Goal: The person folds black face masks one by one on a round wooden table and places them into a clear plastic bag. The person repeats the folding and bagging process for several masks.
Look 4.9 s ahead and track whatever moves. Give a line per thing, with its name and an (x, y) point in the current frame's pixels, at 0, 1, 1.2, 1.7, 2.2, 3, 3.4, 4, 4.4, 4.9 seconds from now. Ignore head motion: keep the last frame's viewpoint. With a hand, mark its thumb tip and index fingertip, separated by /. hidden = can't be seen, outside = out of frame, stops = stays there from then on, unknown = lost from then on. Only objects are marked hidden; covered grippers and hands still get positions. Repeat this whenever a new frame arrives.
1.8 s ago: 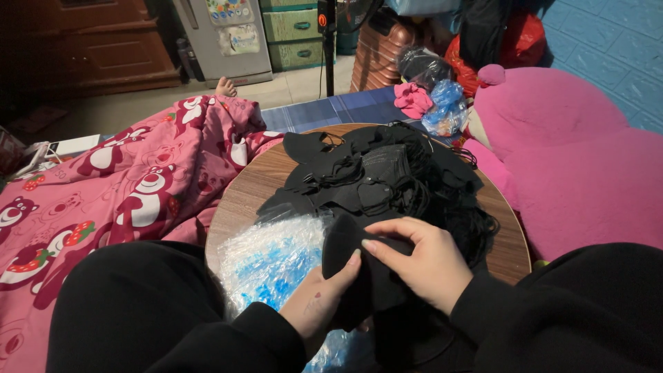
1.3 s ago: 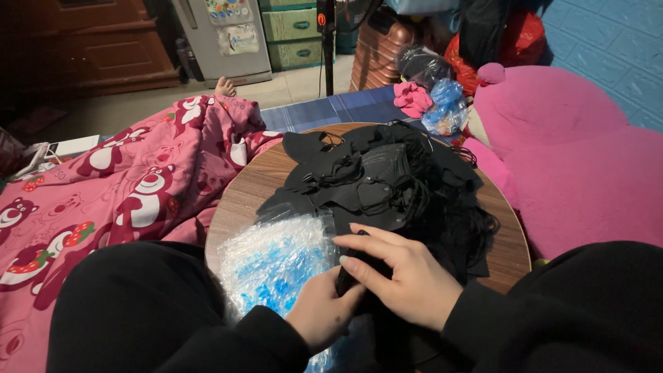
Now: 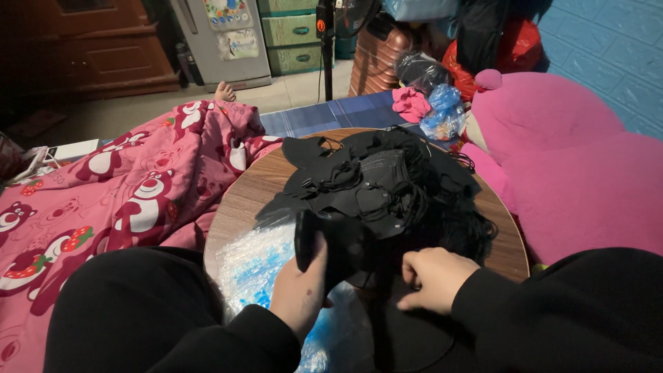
stack of black face masks: (329, 249) (350, 257) (335, 250) (325, 245) (322, 252) (341, 270) (360, 273) (358, 263) stops
black face mask: (414, 329) (412, 334) (412, 311) (398, 265) (373, 240) (372, 264) hidden hidden hidden hidden
left hand: (320, 234)/(335, 263) (341, 255)/(344, 286) (326, 239)/(340, 271) (321, 237)/(332, 257) (324, 237)/(337, 261) (335, 231)/(388, 274) (365, 257)/(380, 274) (357, 263)/(364, 291) (354, 292)/(358, 277) (358, 287)/(357, 286)
right hand: (405, 307)/(417, 286) (417, 316)/(426, 302) (396, 290)/(416, 284) (410, 234)/(396, 230) (407, 250)/(379, 220) (380, 247)/(371, 224) (371, 255)/(361, 235) (367, 249)/(367, 228) (351, 257)/(353, 232) (353, 259)/(350, 229)

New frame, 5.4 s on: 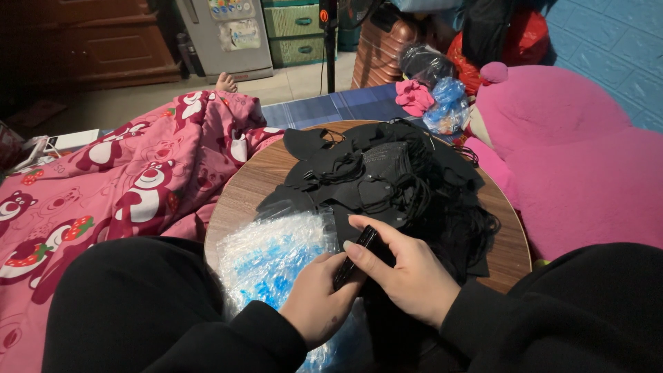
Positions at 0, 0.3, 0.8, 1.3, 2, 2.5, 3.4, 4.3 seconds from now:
stack of black face masks: (359, 257) (359, 257) (359, 257) (357, 255) (324, 234) (321, 235) (331, 255) (361, 267)
black face mask: hidden hidden hidden hidden (415, 320) (411, 314) (374, 227) (363, 262)
left hand: (360, 279)/(359, 281) (358, 280)/(357, 282) (357, 280)/(359, 281) (350, 239)/(360, 282) (304, 224)/(323, 239) (301, 222)/(326, 247) (321, 221)/(368, 240) (359, 237)/(382, 259)
right hand: (354, 251)/(352, 222) (354, 251)/(351, 223) (353, 252)/(352, 224) (383, 240)/(377, 231) (416, 323)/(419, 287) (404, 290)/(416, 276) (401, 213)/(403, 205) (376, 239)/(372, 228)

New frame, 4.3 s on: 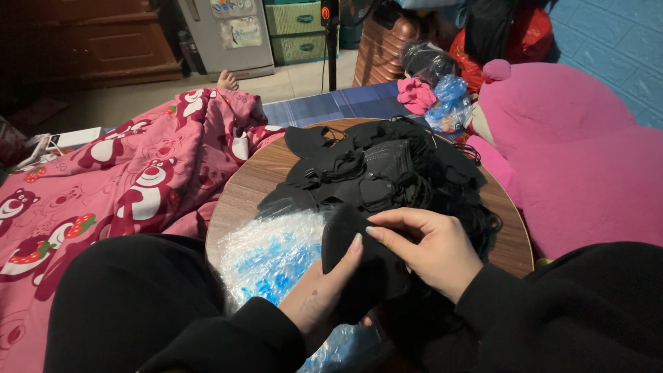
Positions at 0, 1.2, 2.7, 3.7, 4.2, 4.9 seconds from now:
stack of black face masks: (363, 264) (360, 261) (326, 232) (323, 249) (332, 256) (333, 250)
black face mask: hidden hidden (426, 325) (392, 220) (358, 251) (379, 239)
left hand: (361, 234)/(383, 256) (357, 247)/(361, 284) (308, 218)/(331, 244) (297, 221)/(322, 236) (312, 217)/(362, 228) (350, 237)/(372, 247)
right hand: (377, 236)/(373, 225) (365, 264)/(359, 207) (401, 303)/(410, 289) (423, 192)/(427, 182) (372, 257)/(367, 246) (402, 220)/(399, 200)

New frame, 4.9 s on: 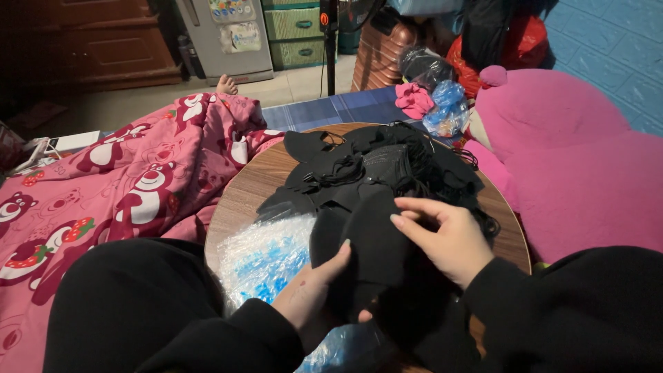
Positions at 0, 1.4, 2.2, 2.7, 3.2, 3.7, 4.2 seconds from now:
stack of black face masks: (331, 254) (365, 275) (359, 278) (342, 248) (373, 285) (372, 260) (370, 285)
black face mask: (377, 243) (368, 272) hidden hidden hidden hidden hidden
clear plastic bag with blue print: hidden hidden hidden hidden (283, 280) (301, 285) (304, 285)
left hand: (349, 241)/(370, 251) (368, 260)/(379, 275) (362, 263)/(367, 298) (313, 222)/(333, 248) (341, 246)/(374, 298) (286, 282)/(261, 266) (292, 267)/(275, 264)
right hand: (400, 225)/(397, 204) (375, 248)/(362, 230) (349, 276)/(337, 227) (401, 253)/(393, 201) (376, 259)/(365, 257) (383, 242)/(378, 243) (376, 263)/(370, 265)

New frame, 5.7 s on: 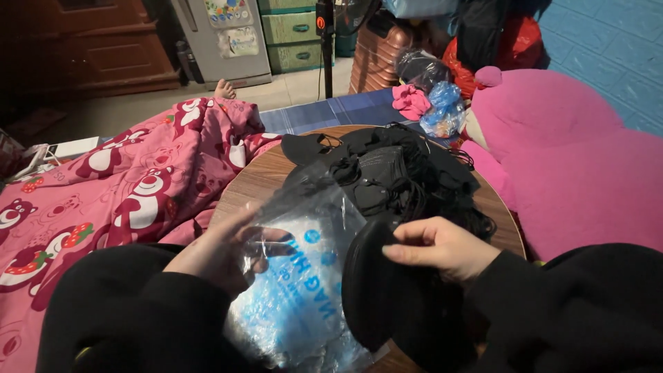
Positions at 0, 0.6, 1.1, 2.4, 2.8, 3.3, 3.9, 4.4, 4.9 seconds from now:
stack of black face masks: (383, 285) (373, 249) (361, 274) (368, 256) (353, 235) (358, 232) (350, 262) (353, 261) (353, 232)
clear plastic bag with blue print: (302, 267) (262, 198) (338, 229) (348, 230) (363, 237) (377, 242) (373, 266) (369, 261) (360, 220)
left hand: (252, 198)/(268, 215) (241, 196)/(263, 181) (329, 258)/(340, 247) (369, 275)/(377, 238) (408, 313)/(430, 270) (432, 338)/(434, 297) (318, 243)/(312, 266) (319, 233)/(325, 259) (347, 253)/(349, 258)
right hand: (387, 254)/(391, 255) (390, 230)/(384, 229) (373, 270)/(353, 242) (373, 246)/(359, 239) (381, 253)/(367, 235) (382, 247)/(373, 242) (360, 267)/(357, 265) (376, 229)/(366, 245) (387, 224)/(376, 209)

